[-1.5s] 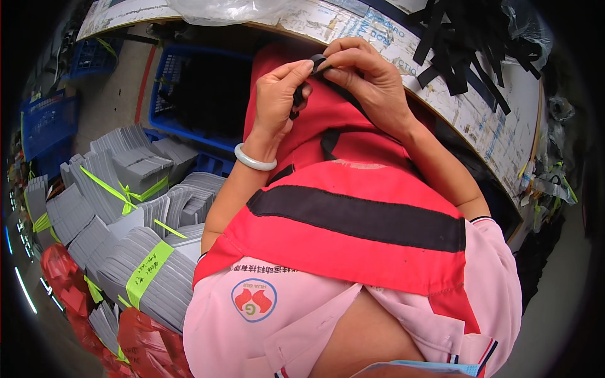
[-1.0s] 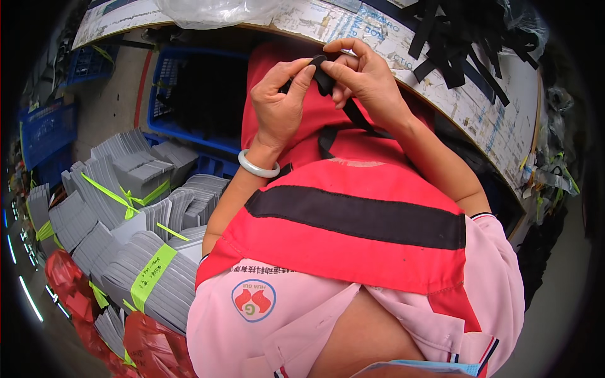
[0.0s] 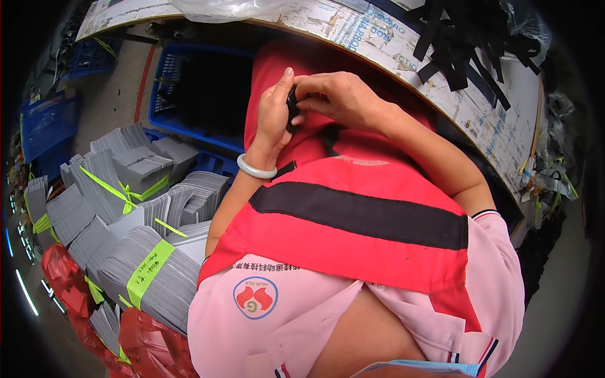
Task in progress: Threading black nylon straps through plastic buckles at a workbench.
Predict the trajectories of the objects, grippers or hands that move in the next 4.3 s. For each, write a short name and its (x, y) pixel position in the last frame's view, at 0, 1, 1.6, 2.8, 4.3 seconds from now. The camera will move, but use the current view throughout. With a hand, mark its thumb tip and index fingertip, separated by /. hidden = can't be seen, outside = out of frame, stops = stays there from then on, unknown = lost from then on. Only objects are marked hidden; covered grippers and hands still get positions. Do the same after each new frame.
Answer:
black nylon strap: (430, 70) (444, 65) (409, 97) (358, 94) hidden
bunch of black plastic buckles: (292, 108) (307, 110) (331, 71) (304, 75) (287, 106)
black plastic buckle: hidden (325, 81) (361, 58) (337, 63) hidden
left hand: (286, 71)/(309, 80) (326, 82)/(331, 80) (359, 68)/(360, 69) (331, 62)/(334, 63) (293, 82)/(296, 70)
right hand: (304, 108)/(298, 94) (438, 70)/(443, 62) (389, 73)/(385, 80) (352, 75)/(350, 65) (367, 100)/(372, 94)

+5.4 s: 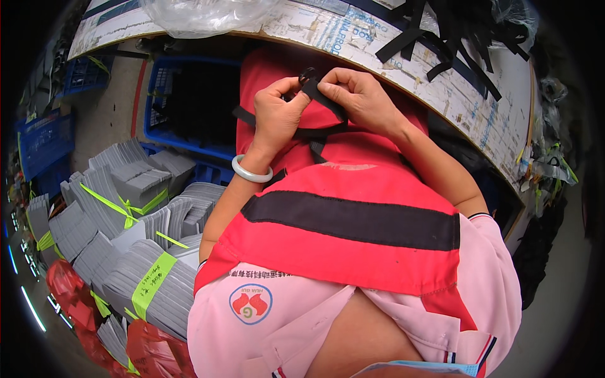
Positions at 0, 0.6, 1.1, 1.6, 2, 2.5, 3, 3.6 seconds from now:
black nylon strap: (333, 118) (314, 81) (316, 77) (308, 70) (318, 68) (247, 96) (198, 124) hidden
black nylon strap: (397, 44) (397, 44) (397, 44) (397, 44) (397, 44) (397, 44) (398, 46) (361, 118)
bunch of black plastic buckles: (286, 97) hidden hidden (288, 98) (246, 111) (200, 130) (164, 148) (279, 92)
black plastic buckle: (308, 77) (306, 72) (315, 72) (307, 62) (309, 54) hidden hidden hidden
left hand: (311, 89)/(309, 82) (305, 85)/(305, 75) (308, 81)/(307, 74) (300, 68)/(307, 65) (304, 60)/(303, 56) (303, 71)/(304, 64) (152, 129)/(157, 117) (300, 82)/(300, 80)
right hand: (325, 83)/(322, 91) (320, 72)/(316, 75) (322, 60)/(316, 55) (321, 62)/(315, 63) (326, 66)/(326, 62) (323, 56)/(322, 66) (402, 57)/(388, 44) (341, 82)/(338, 75)

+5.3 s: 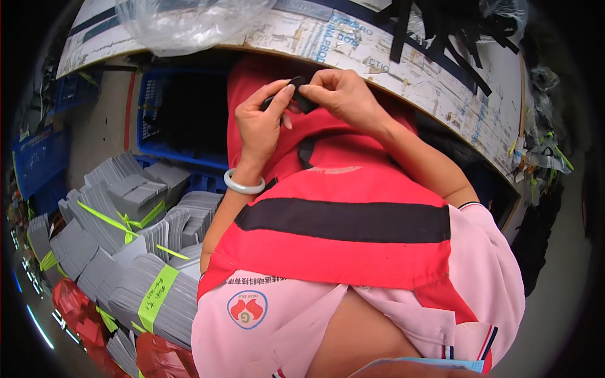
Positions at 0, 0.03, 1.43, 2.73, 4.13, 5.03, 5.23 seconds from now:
black nylon strap: hidden hidden (466, 34) (337, 114) (342, 108) (296, 93) (287, 108)
bunch of black plastic buckles: (268, 103) (267, 104) (271, 116) (276, 112) (281, 124) (261, 107) (218, 129)
black plastic buckle: hidden hidden (278, 95) (276, 91) (300, 90) (291, 82) (284, 99)
left hand: (290, 89)/(292, 81) (288, 89)/(290, 81) (272, 91)/(280, 91) (267, 92)/(279, 73) (284, 93)/(294, 86) (283, 93)/(283, 84) (278, 104)/(280, 96)
right hand: (305, 91)/(314, 104) (304, 87)/(311, 100) (461, 30)/(463, 27) (308, 92)/(309, 104) (305, 82)/(299, 85) (297, 86)/(296, 77) (293, 90)/(288, 93)

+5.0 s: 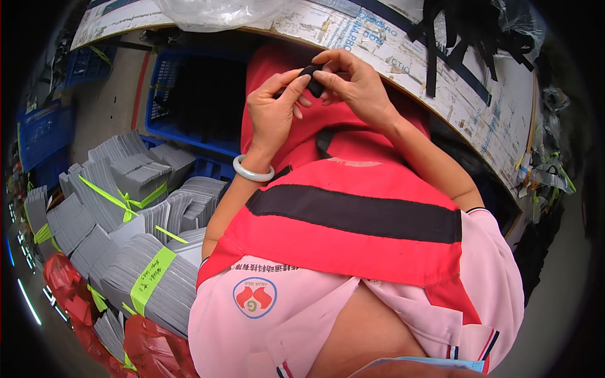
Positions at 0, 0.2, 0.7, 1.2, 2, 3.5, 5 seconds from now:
black nylon strap: (316, 83) (305, 97) (225, 103) hidden hidden hidden hidden
black nylon strap: (431, 62) (431, 62) (433, 69) (417, 67) (338, 102) (304, 78) (247, 83)
bunch of black plastic buckles: (279, 94) (233, 112) (157, 154) (293, 94) hidden hidden hidden
black plastic buckle: (311, 72) (303, 88) hidden hidden hidden hidden hidden
black plastic buckle: hidden hidden hidden hidden (302, 84) (289, 65) hidden
left hand: (302, 82)/(303, 73) (296, 93)/(299, 84) (147, 138)/(150, 129) (300, 98)/(298, 75) (313, 91)/(311, 86) (287, 79)/(282, 72) (225, 114)/(217, 99)
right hand: (318, 76)/(316, 68) (313, 80)/(307, 82) (424, 60)/(422, 52) (418, 109)/(415, 96) (331, 82)/(330, 89) (309, 62)/(305, 72) (301, 11)/(310, 7)

